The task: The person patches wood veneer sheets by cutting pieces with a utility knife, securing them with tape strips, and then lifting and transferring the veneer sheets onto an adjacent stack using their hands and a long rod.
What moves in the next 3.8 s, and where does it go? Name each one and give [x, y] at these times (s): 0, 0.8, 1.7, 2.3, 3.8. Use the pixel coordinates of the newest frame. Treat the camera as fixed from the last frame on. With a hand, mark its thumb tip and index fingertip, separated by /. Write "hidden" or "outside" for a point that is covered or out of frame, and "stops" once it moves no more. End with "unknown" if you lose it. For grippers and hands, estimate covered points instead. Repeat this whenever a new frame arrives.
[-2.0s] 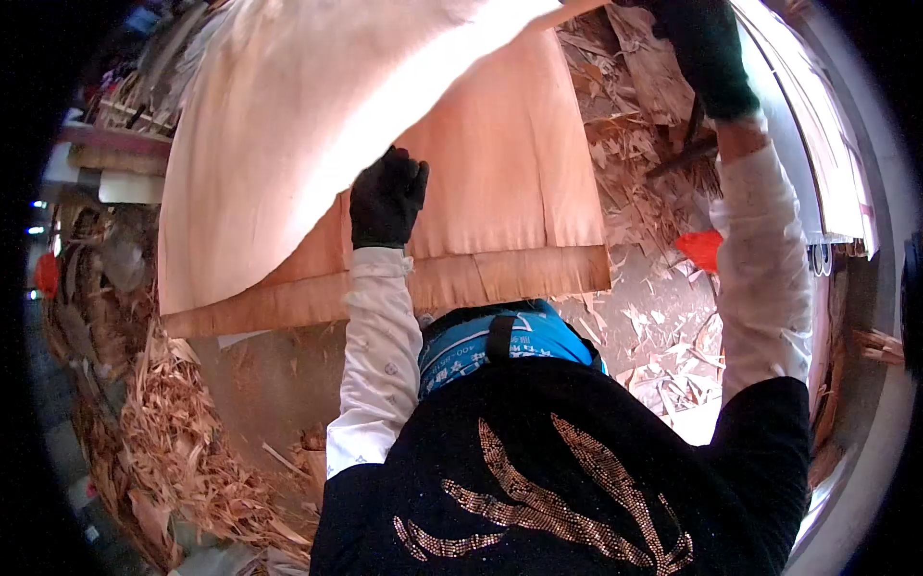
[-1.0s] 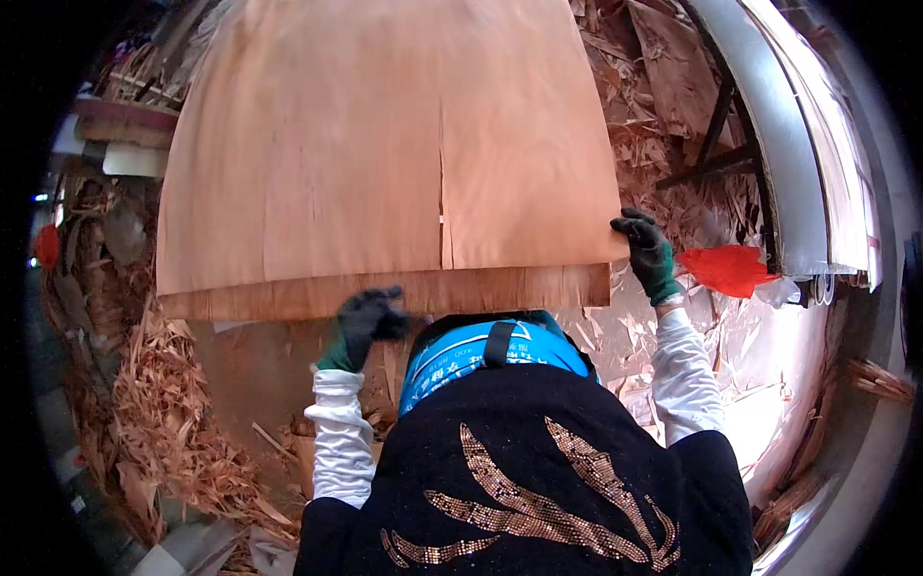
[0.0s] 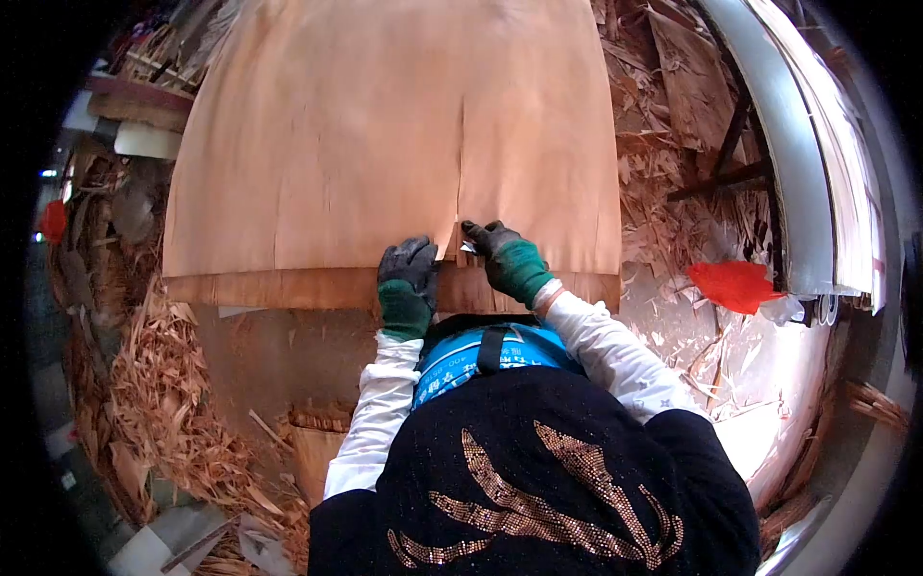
large wood veneer sheet: [404, 130] [412, 129] [276, 127] [261, 142] [293, 66]
small utility knife: [469, 248] [466, 253] [430, 324] [419, 312] [432, 264]
left hand: [435, 264]/[435, 249] [454, 236]/[457, 215] [198, 269]/[207, 269] [185, 248]/[196, 246] [189, 262]/[196, 253]
right hand: [490, 255]/[470, 228] [493, 255]/[474, 238] [424, 286]/[409, 274] [425, 268]/[420, 258] [410, 266]/[413, 250]

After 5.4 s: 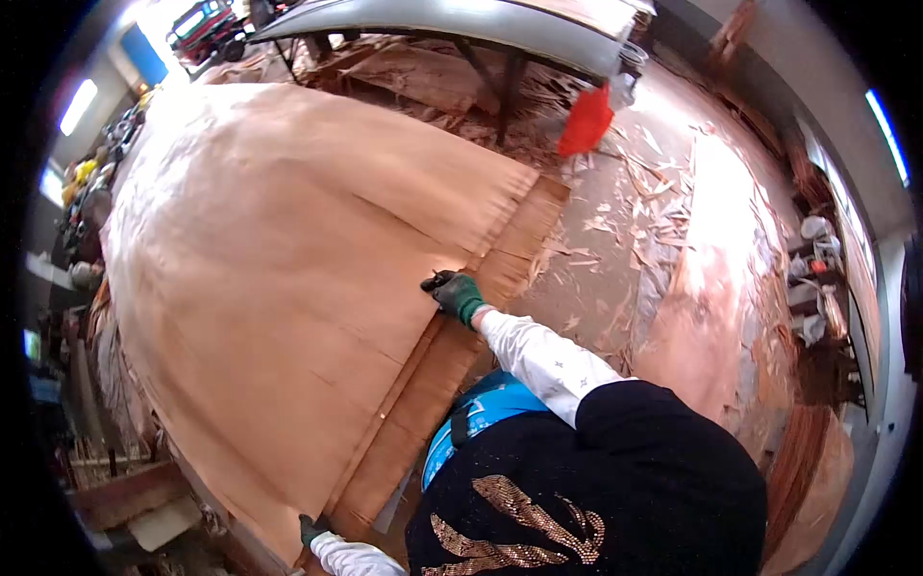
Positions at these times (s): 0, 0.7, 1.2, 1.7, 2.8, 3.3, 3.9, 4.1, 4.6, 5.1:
large wood veneer sheet: [274, 259] [283, 276] [263, 380] [304, 294] [241, 228] stops
small utility knife: [437, 276] [443, 285] hidden hidden [656, 206] [620, 120] [512, 23] outside [414, 8] [410, 2]
left hand: [297, 514]/[303, 504] [300, 519]/[307, 505] [303, 529]/[312, 546] [292, 504]/[286, 521] [499, 197]/[470, 188] [499, 206]/[467, 198] [500, 183]/[476, 201] [458, 132]/[443, 150] [336, 77]/[328, 88] [322, 15]/[320, 16]
right hand: [429, 288]/[430, 286] [436, 291]/[433, 289] [500, 244]/[494, 238] [510, 258]/[511, 258] [651, 206]/[642, 208] [620, 121]/[612, 124] [511, 26]/[507, 29] [459, 0]/[453, 2] [413, 8]/[413, 6] [410, 2]/[413, 3]

